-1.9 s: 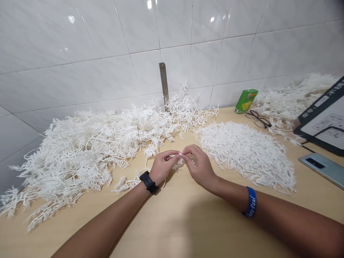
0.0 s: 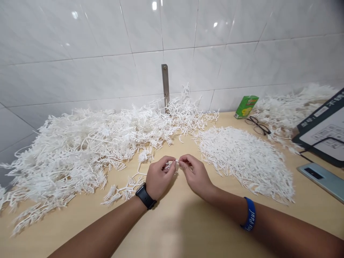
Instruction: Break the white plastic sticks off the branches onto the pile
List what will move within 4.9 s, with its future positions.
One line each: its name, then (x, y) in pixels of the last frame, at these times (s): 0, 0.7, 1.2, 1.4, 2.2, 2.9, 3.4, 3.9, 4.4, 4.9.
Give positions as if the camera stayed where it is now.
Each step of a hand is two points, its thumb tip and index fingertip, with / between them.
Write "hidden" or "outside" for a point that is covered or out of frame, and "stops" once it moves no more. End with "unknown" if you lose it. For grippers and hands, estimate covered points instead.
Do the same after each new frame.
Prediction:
small white plastic sprig: (174, 165) (173, 163) (174, 163) (173, 163) (173, 161) (162, 154) (156, 150) (171, 154) (177, 161) (165, 158)
left hand: (176, 163)/(176, 163) (176, 162)/(176, 163) (175, 161)/(177, 162) (173, 160)/(176, 160) (177, 159)/(177, 157) (162, 151)/(164, 152) (154, 145)/(156, 145) (171, 152)/(172, 154) (179, 158)/(179, 159) (167, 150)/(169, 151)
right hand: (181, 163)/(179, 166) (179, 163)/(177, 166) (179, 162)/(179, 170) (177, 162)/(179, 171) (177, 163)/(181, 172) (187, 156)/(182, 160) (175, 168)/(168, 165) (186, 151)/(183, 146) (181, 157)/(180, 160) (176, 170)/(179, 176)

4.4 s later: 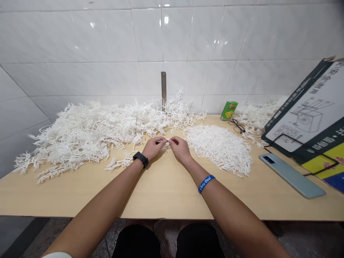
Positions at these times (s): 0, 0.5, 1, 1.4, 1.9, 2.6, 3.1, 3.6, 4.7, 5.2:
small white plastic sprig: (166, 144) (157, 142) (162, 142) (166, 142) (165, 142) hidden hidden hidden hidden hidden
long forked white plastic branch: (121, 161) (121, 161) (121, 161) (121, 161) (121, 161) (121, 161) (123, 163) (128, 180) (149, 230) (160, 251)
left hand: (167, 141)/(167, 143) (159, 135)/(161, 138) unknown
right hand: (169, 141)/(169, 144) (164, 149)/(166, 154) (175, 138)/(172, 137) (172, 140)/(169, 140) (169, 141)/(170, 143) (171, 141)/(169, 146) (169, 147)/(169, 152) (172, 146)/(169, 146) (151, 160)/(148, 154) (154, 156)/(154, 150)

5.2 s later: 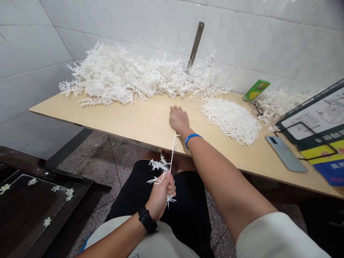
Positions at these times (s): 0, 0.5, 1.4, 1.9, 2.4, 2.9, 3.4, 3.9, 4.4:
long forked white plastic branch: (164, 172) (160, 180) (113, 143) (165, 26) (171, 60) (175, 81) (177, 94) stops
left hand: (170, 170)/(169, 184) (166, 179)/(162, 196) (140, 149)/(144, 164) (172, 6)/(166, 25) (155, 98)/(144, 86) (165, 111)/(158, 105) (165, 112)/(160, 105) (166, 107)/(164, 101) (166, 105)/(164, 101)

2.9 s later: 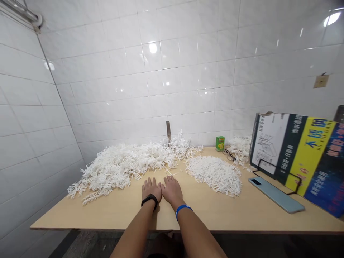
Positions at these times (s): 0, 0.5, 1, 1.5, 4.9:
long forked white plastic branch: (162, 157) (167, 164) stops
left hand: (160, 184)/(153, 179) (160, 184)/(155, 178) (160, 178)/(158, 172) (160, 177)/(158, 173) unknown
right hand: (163, 184)/(164, 179) (164, 183)/(165, 177) (163, 180)/(163, 174) (166, 177)/(163, 179) (173, 186)/(169, 178)

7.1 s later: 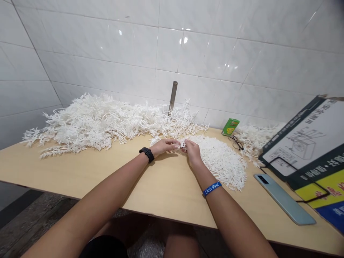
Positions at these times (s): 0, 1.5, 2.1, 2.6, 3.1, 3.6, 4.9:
comb-like white plastic sprig: (182, 145) (177, 149) (176, 146) (177, 147) (184, 154) (184, 154) (178, 145)
left hand: (179, 147)/(180, 145) (180, 146)/(174, 150) (176, 143)/(175, 145) (180, 146)/(180, 142) (158, 140)/(156, 139) (155, 127)/(151, 122) (181, 150)/(184, 138)
right hand: (185, 139)/(184, 145) (182, 148)/(172, 138) (178, 145)/(177, 146) (182, 143)/(182, 146) (201, 140)/(199, 142) (192, 135)/(189, 141) (180, 142)/(180, 143)

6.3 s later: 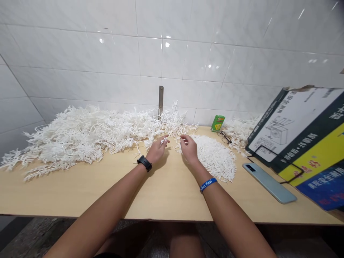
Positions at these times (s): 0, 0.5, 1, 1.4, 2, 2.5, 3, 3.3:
left hand: (167, 140)/(169, 135) (170, 148)/(172, 136) (171, 144)/(173, 136) (170, 142)/(173, 137) (160, 134)/(165, 138) (162, 135)/(167, 138) (168, 139)/(172, 143) (172, 142)/(174, 146)
right hand: (183, 140)/(180, 137) (172, 144)/(169, 142) (170, 145)/(169, 146) (171, 144)/(168, 145) (170, 148)/(170, 153) (184, 141)/(181, 136) (171, 143)/(170, 145) (171, 145)/(169, 147)

